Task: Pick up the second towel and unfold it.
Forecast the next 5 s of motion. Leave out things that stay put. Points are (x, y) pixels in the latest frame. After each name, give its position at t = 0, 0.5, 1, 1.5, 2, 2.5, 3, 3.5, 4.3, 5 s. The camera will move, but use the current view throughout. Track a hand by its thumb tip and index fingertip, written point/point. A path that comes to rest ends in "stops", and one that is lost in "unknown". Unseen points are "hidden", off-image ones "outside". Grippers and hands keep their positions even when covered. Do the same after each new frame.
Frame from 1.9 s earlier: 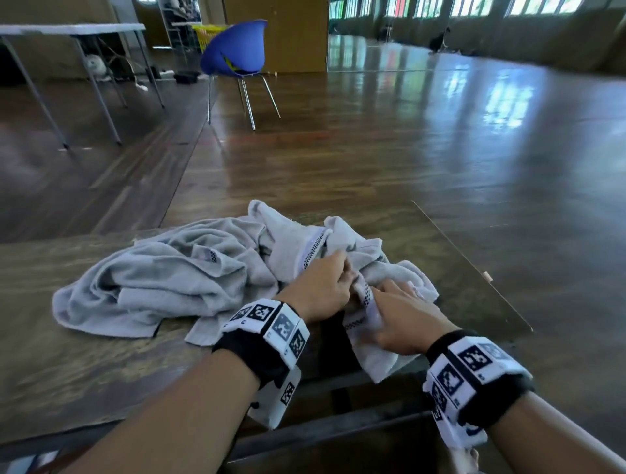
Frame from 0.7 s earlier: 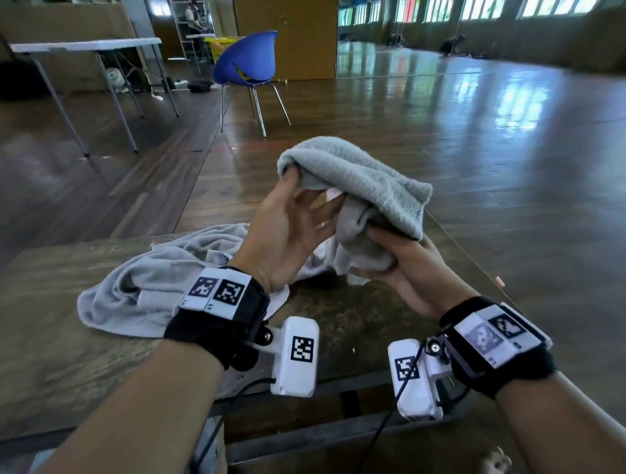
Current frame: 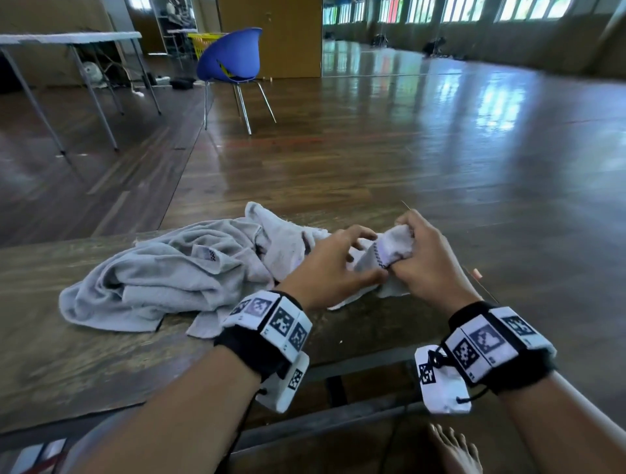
light grey towel with checkered stripe: (383, 259) (359, 257) (351, 267) (365, 261) (365, 300) (367, 308) (375, 314) (379, 292) (337, 272) (348, 282)
left hand: (388, 274)/(379, 242) (329, 244)/(320, 217) (327, 238)/(327, 239) (287, 231)/(278, 242) (335, 290)/(316, 291) (353, 298)/(348, 296) (370, 260)/(362, 275) (352, 282)/(356, 287) (330, 236)/(336, 242) (318, 251)/(319, 272)
right hand: (387, 265)/(396, 242) (385, 246)/(389, 242) (364, 272)/(374, 269) (432, 225)/(428, 220) (413, 279)/(418, 291) (379, 278)/(371, 283) (384, 283)/(379, 288) (380, 232)/(375, 235) (352, 264)/(370, 276) (358, 256)/(371, 268)

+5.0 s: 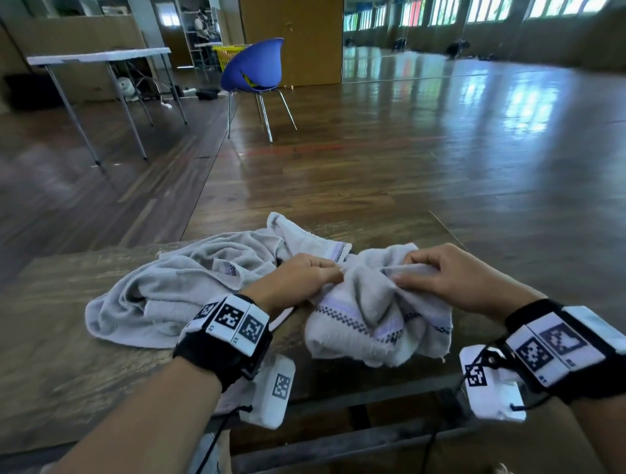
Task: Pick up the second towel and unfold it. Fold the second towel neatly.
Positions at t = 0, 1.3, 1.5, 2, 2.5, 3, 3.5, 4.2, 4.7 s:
light grey towel with checkered stripe: (377, 305) (362, 169) (365, 181) (389, 216) (426, 272) (460, 400) (405, 334) (400, 337) (399, 338)
left hand: (344, 271)/(346, 293) (313, 129)/(312, 139) (314, 148)/(314, 154) (313, 218)/(318, 225) (315, 264)/(291, 284) (348, 395)/(337, 416) (333, 278)/(325, 288) (331, 278)/(314, 287) (334, 296)/(314, 304)
right hand: (389, 278)/(402, 291) (429, 116)/(427, 108) (433, 145)/(427, 140) (464, 207)/(458, 204) (542, 269)/(545, 269) outside/(625, 399) (481, 286)/(486, 293) (466, 295)/(472, 301) (466, 306)/(472, 311)

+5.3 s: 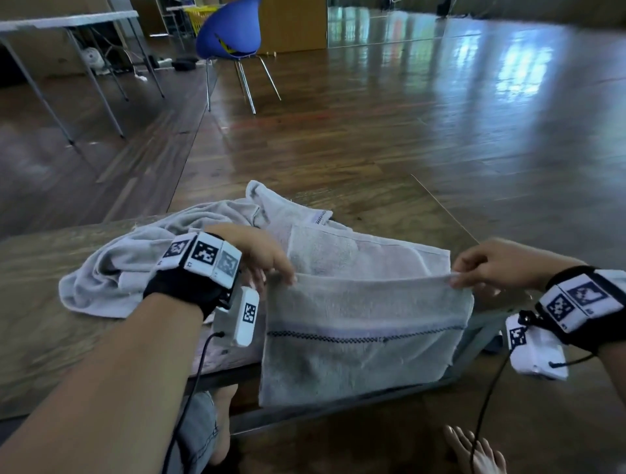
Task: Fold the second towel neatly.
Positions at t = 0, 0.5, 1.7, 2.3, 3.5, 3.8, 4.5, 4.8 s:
light grey towel with checkered stripe: (364, 313) (368, 297) (336, 307) (347, 301) (351, 302) (351, 304) (350, 303) (340, 299)
left hand: (290, 283)/(276, 280) (312, 228)/(296, 237) (330, 256)/(326, 243) (363, 233)/(348, 244) (357, 221)/(355, 227) (359, 221)/(356, 227) (366, 232)/(358, 240) (346, 247)/(319, 254)
right hand: (449, 286)/(459, 291) (439, 247)/(438, 252) (360, 243)/(362, 239) (366, 233)/(359, 222) (369, 236)/(366, 228) (369, 240)/(366, 233) (363, 233)/(367, 233) (391, 220)/(392, 221)

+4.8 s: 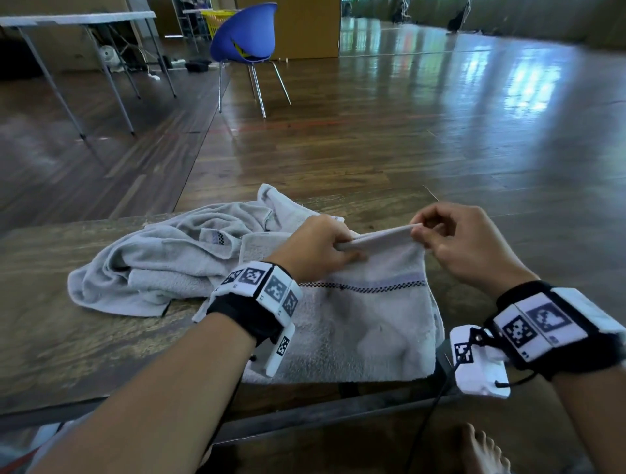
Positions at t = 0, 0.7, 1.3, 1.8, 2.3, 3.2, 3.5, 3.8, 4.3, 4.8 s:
light grey towel with checkered stripe: (354, 308) (344, 306) (343, 309) (379, 223) (420, 285) (428, 300) (416, 311) (401, 316) (401, 309) (393, 310)
left hand: (362, 255)/(335, 261) (280, 248)/(275, 245) (264, 251)/(255, 253) (282, 146)/(282, 155) (341, 278)/(321, 284) (352, 270)/(345, 269) (341, 285)/(332, 283) (321, 272)/(311, 276) (325, 269)/(314, 269) (314, 273)/(310, 272)
right hand: (409, 231)/(410, 231) (437, 235)/(441, 238) (438, 239)/(434, 241) (512, 165)/(520, 161) (546, 291)/(544, 297) (505, 261)/(498, 266) (491, 283)/(490, 294) (486, 282)/(486, 291) (477, 276)/(479, 278) (470, 287)/(472, 285)

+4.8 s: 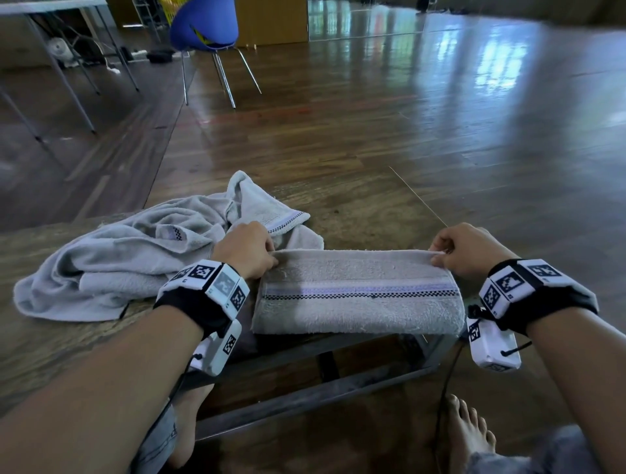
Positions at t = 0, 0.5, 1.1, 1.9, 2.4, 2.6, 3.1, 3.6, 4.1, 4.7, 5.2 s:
light grey towel with checkered stripe: (358, 291) (371, 258) (393, 213) (389, 269) (387, 270) (378, 268) (370, 261) (375, 266) (372, 266) (374, 268) (376, 276)
left hand: (277, 261)/(273, 260) (273, 225)/(285, 222) (297, 178)/(297, 173) (311, 277)/(286, 280) (309, 285)/(288, 289) (294, 284)/(276, 284) (290, 275)/(268, 279) (284, 282)/(266, 281) (348, 300)/(344, 287) (345, 305)/(337, 292) (356, 284)/(349, 258)
right hand: (431, 262)/(432, 260) (465, 221)/(460, 222) (501, 191)/(513, 186) (474, 287)/(502, 303) (467, 293)/(497, 312) (462, 282)/(485, 290) (455, 272)/(470, 278) (468, 289)/(483, 284) (404, 299)/(404, 287) (397, 294)/(413, 298) (360, 289)/(355, 261)

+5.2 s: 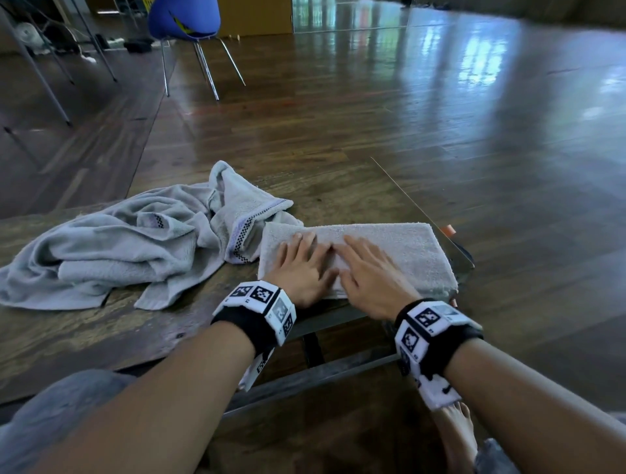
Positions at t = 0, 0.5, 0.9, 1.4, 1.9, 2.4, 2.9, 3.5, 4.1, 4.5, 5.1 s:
light grey towel with checkered stripe: (356, 260) (351, 260) (348, 261) (353, 261) (351, 249) (360, 256) (360, 244) (345, 263) (339, 276) (341, 272) (338, 270)
left hand: (337, 268)/(331, 244) (338, 274)/(314, 233) (330, 280)/(301, 229) (334, 266)/(298, 235) (302, 272)/(297, 256) (295, 292)/(322, 285) (322, 268)/(322, 265) (325, 236)/(304, 247) (313, 236)/(295, 247) (320, 231)/(302, 242) (325, 238)/(306, 226)
right hand: (340, 272)/(335, 246) (349, 273)/(365, 233) (369, 263)/(400, 226) (349, 263)/(356, 236) (352, 266)/(359, 253) (367, 334)/(355, 273) (369, 248)/(391, 271) (369, 231)/(375, 246) (363, 238)/(376, 245) (366, 235)/(378, 238) (370, 237)/(378, 242)

